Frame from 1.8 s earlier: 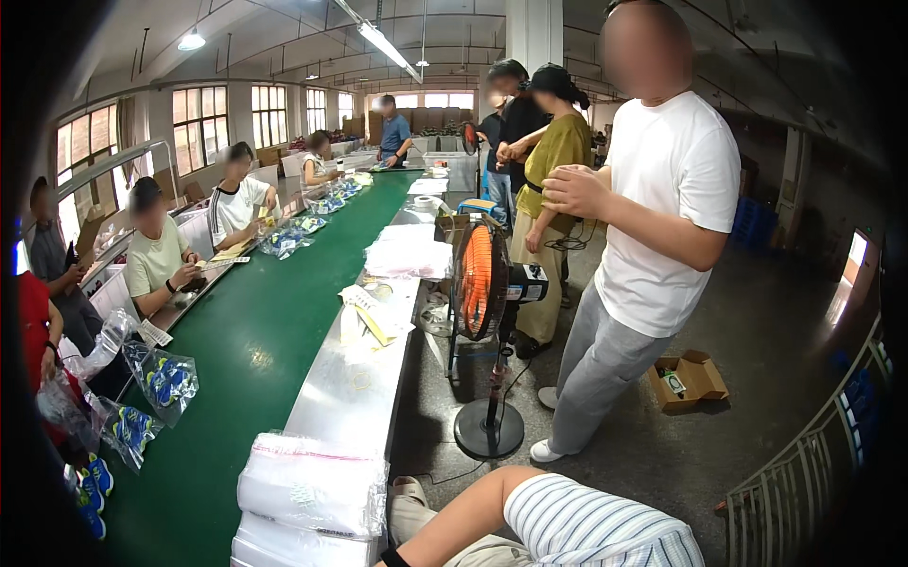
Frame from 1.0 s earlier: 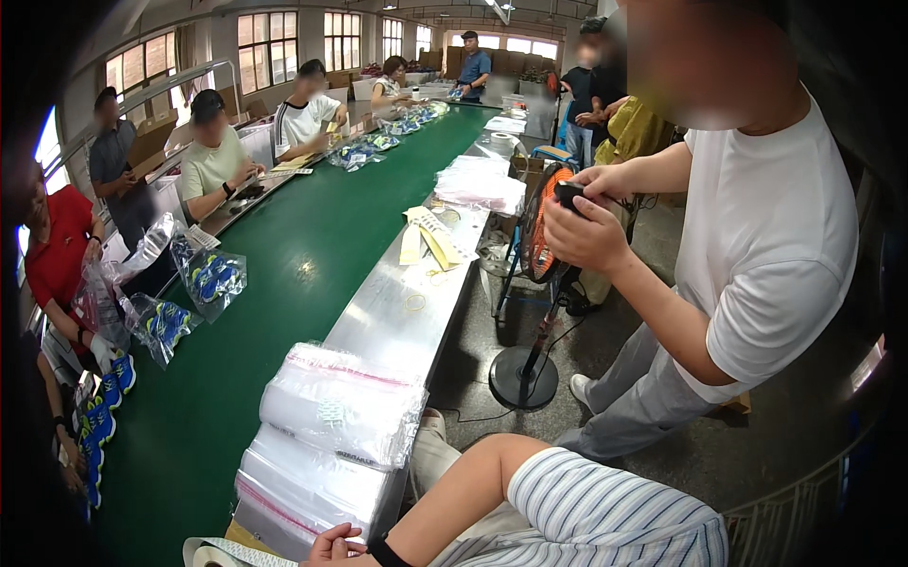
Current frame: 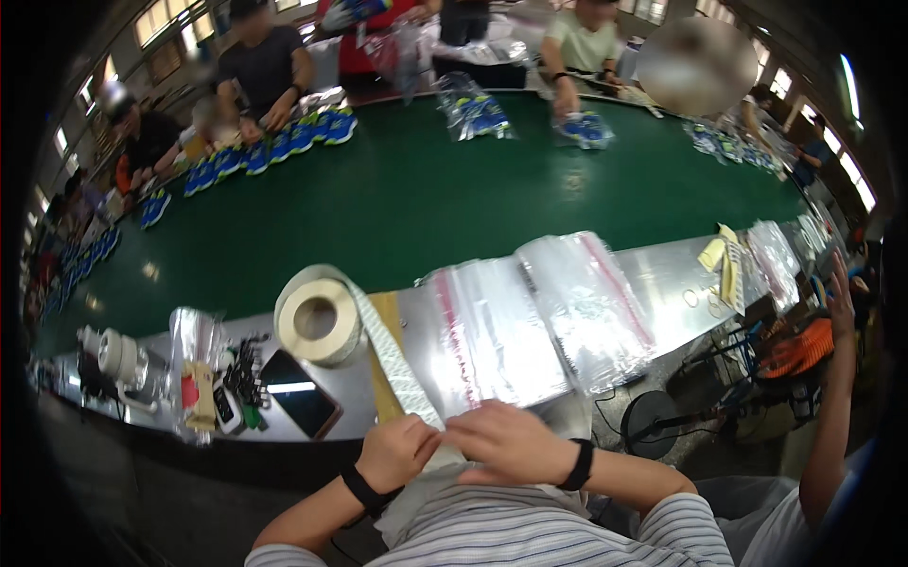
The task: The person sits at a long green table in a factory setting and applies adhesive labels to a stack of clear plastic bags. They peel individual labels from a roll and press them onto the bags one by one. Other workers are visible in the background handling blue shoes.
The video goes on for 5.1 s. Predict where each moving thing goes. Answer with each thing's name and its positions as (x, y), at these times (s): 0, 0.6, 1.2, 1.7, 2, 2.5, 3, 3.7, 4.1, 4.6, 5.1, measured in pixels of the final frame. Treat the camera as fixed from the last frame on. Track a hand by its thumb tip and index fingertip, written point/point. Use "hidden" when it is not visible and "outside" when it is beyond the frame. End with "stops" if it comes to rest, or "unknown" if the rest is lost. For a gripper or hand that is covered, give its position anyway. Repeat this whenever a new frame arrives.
small white label: hidden hidden (448, 419) (402, 402) hidden hidden hidden hidden (440, 322) (509, 336) (497, 343)
left hand: (436, 445)/(433, 434) (463, 454)/(469, 448) (452, 428)/(446, 414) (398, 408)/(402, 404) (471, 416)/(471, 384) (468, 416)/(472, 390) (453, 401)/(464, 397) (455, 397)/(464, 395) (431, 315)/(473, 311) (502, 322)/(514, 323) (424, 331)/(456, 334)
right hand: (465, 465)/(454, 430) (463, 430)/(460, 430) (460, 423)/(457, 422) (458, 442)/(453, 434) (496, 369)/(507, 361) (491, 368)/(504, 357) (483, 358)/(496, 351) (500, 344)/(508, 344) (505, 345)/(510, 347) (544, 315)/(540, 317) (500, 389)/(490, 365)

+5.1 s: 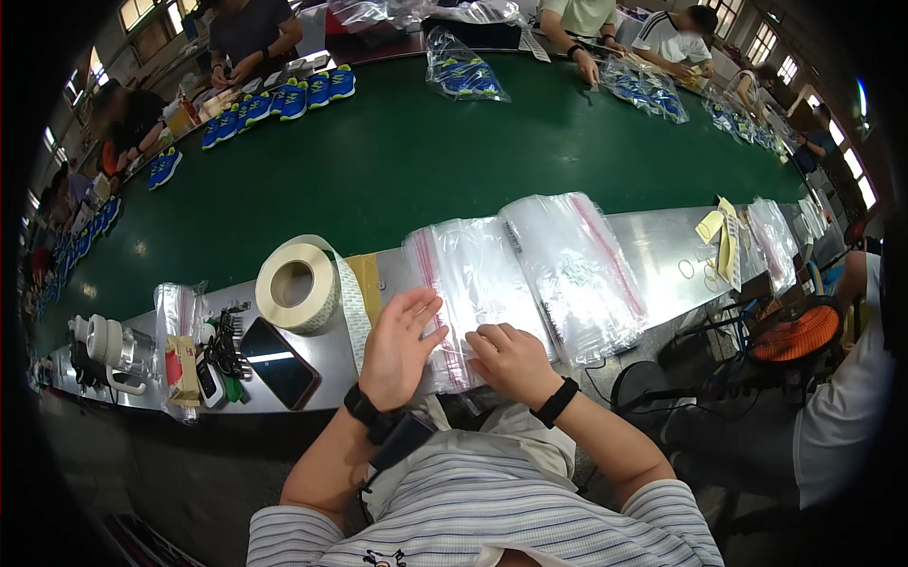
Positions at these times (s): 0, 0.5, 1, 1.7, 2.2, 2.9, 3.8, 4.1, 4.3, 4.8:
clear plastic bag with red strip: (480, 295) (574, 271) stops
small white label: (478, 308) (566, 263) (550, 269) hidden hidden hidden hidden hidden hidden hidden
small white label: hidden hidden hidden hidden (423, 390) (370, 350) (483, 408) (480, 397) (485, 365) (493, 298)
left hand: (399, 295)/(435, 298) (399, 350)/(429, 343) (414, 420)/(416, 417) (304, 326)/(327, 319) (432, 404)/(433, 381) (367, 347)/(386, 347) (473, 405)/(463, 353) (472, 392)/(460, 350) (435, 335)/(470, 324) (485, 283)/(508, 293)
right hand: (481, 357)/(470, 332) (648, 310)/(653, 297) (499, 366)/(496, 354) (484, 421)/(488, 421) (433, 392)/(442, 382) (446, 416)/(461, 409) (475, 331)/(492, 319) (497, 311)/(507, 309) (501, 309)/(504, 306) (541, 287)/(536, 287)

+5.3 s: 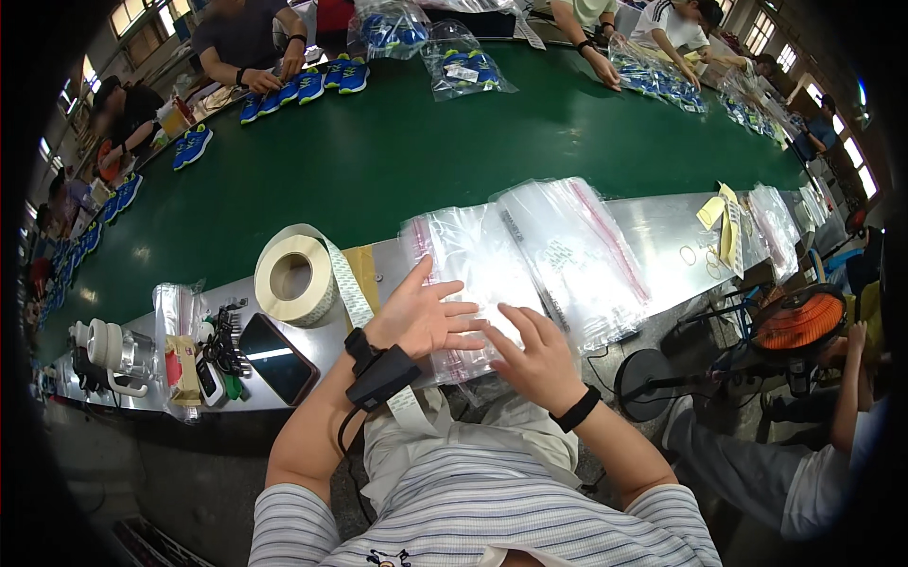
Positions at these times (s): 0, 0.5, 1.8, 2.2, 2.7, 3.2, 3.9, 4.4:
clear plastic bag with red strip: (472, 283) (567, 249) (575, 256) stops
small white label: (490, 312) hidden (571, 253) hidden hidden hidden hidden hidden
small white label: hidden hidden hidden hidden (413, 389) (393, 351) (475, 387) (479, 390)
left hand: (424, 256)/(466, 289) (443, 291)/(461, 287) (451, 353)/(450, 321) (402, 418)/(397, 411) (410, 393)/(400, 381) (396, 361)/(396, 342) (466, 389)/(449, 350) (464, 388)/(452, 347)
right hand: (502, 360)/(498, 323) (624, 278)/(615, 281) (585, 303)/(594, 274) (559, 325)/(560, 306) (432, 395)/(439, 391) (452, 391)/(465, 387) (468, 304)/(483, 296) (479, 306)/(490, 299)

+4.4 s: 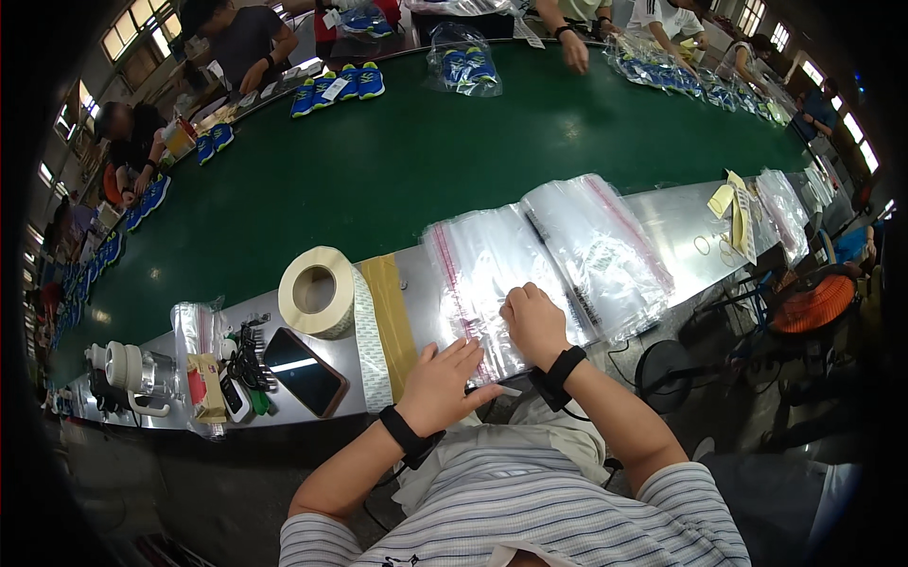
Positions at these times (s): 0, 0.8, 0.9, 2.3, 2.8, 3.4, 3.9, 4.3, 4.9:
clear plastic bag with red strip: (497, 283) (494, 281) (495, 281) (604, 248) (603, 251) stops
clear plastic bag with red strip: hidden hidden hidden (511, 283) (515, 307) stops
small white label: (508, 391) (510, 286) (510, 286) hidden hidden hidden hidden hidden hidden
small white label: hidden hidden hidden hidden hidden hidden hidden (466, 409) (410, 377)
left hand: (494, 390)/(479, 350) (503, 270)/(531, 276) (504, 276)/(528, 278) (470, 254)/(459, 231) (474, 291)/(457, 247) (416, 419)/(421, 418) (327, 334)/(340, 326) (457, 421)/(456, 404) (401, 378)/(402, 377)
right hand: (503, 308)/(513, 301) (542, 291)/(536, 296) (553, 286)/(547, 293) (637, 311)/(645, 291) (583, 341)/(593, 296) (466, 423)/(456, 402) (519, 441)/(535, 433) (474, 419)/(484, 415) (478, 414)/(499, 407)

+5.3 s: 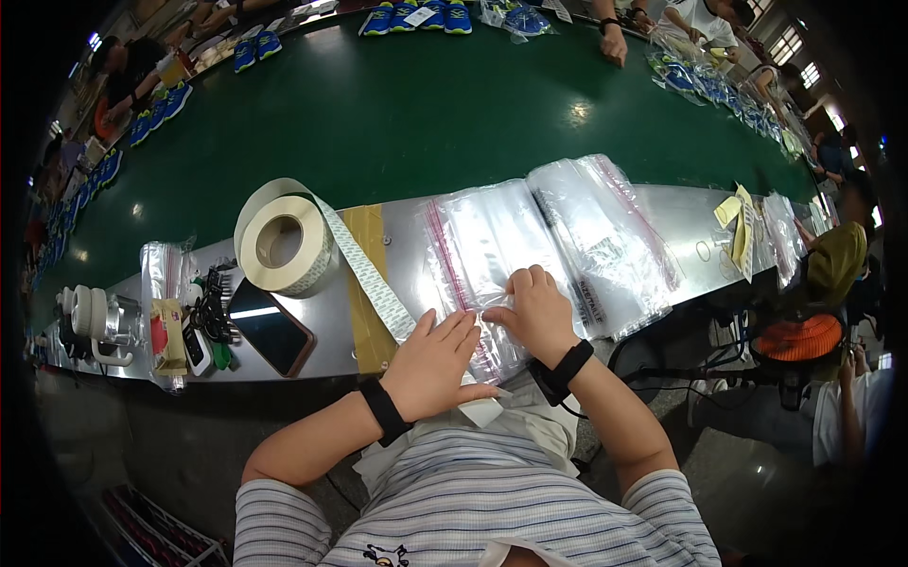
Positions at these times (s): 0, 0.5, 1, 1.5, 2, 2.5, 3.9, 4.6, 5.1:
clear plastic bag with red strip: (497, 269) (498, 269) (496, 269) (498, 274) (511, 268) (498, 270) (602, 239) stops
small white label: hidden hidden hidden (464, 320) (529, 281) hidden hidden hidden hidden
small white label: hidden hidden hidden hidden hidden hidden (428, 380) (449, 329) (467, 287)
left hand: (493, 387)/(475, 327) (482, 381)/(472, 329) (481, 381)/(468, 330) (469, 333)/(467, 312) (524, 272)/(538, 266) (465, 254)/(507, 272) (431, 390)/(420, 374) (489, 384)/(470, 327) (442, 287)/(483, 280)
right hand: (492, 308)/(515, 293) (504, 288)/(523, 284) (493, 293)/(511, 285) (544, 272)/(544, 275) (599, 254)/(589, 258) (536, 343)/(537, 301) (439, 380)/(438, 374) (492, 300)/(512, 297) (529, 296)/(530, 298)

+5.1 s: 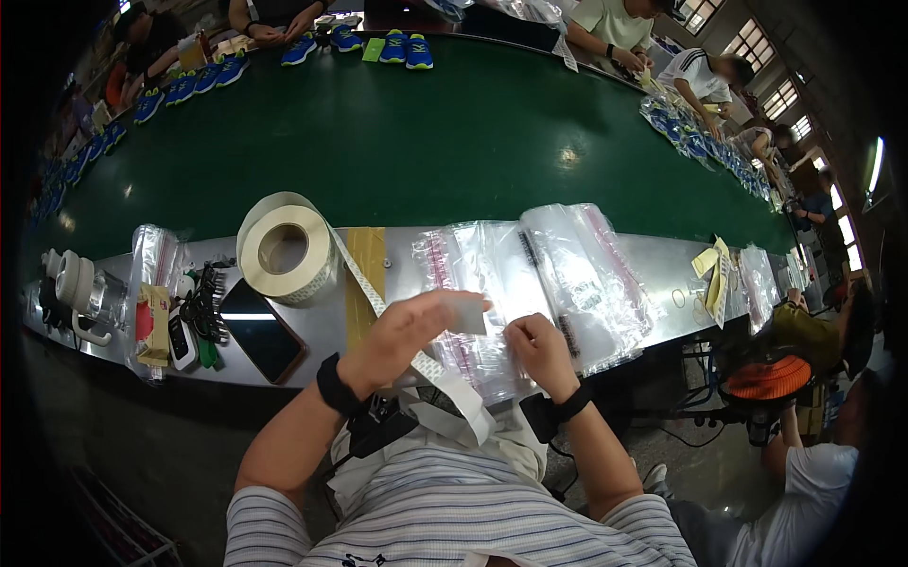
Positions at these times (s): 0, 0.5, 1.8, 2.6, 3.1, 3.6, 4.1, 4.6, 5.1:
black smartphone: (261, 330) (261, 330) (261, 330) (261, 330) (261, 330) (261, 330) (242, 318) (220, 315) (220, 315)
clear plastic bag with red strip: (485, 301) (494, 301) (510, 302) (584, 285) stops
small white label: (467, 315) (513, 323) hidden hidden hidden hidden hidden hidden hidden
left hand: (446, 312)/(480, 310) (514, 303)/(521, 302) (474, 273)/(475, 250) (407, 390)/(419, 405) (450, 419)/(451, 425) (300, 311)/(307, 294) (278, 369)/(267, 329) (288, 372)/(274, 339) (431, 407)/(425, 403)
right hand: (515, 329)/(515, 331) (556, 314)/(546, 308) (565, 335)/(572, 327) (633, 345)/(647, 326) (465, 401)/(459, 400) (518, 445)/(516, 442) (514, 442)/(516, 437) (489, 431)/(489, 425) (446, 409)/(451, 404)

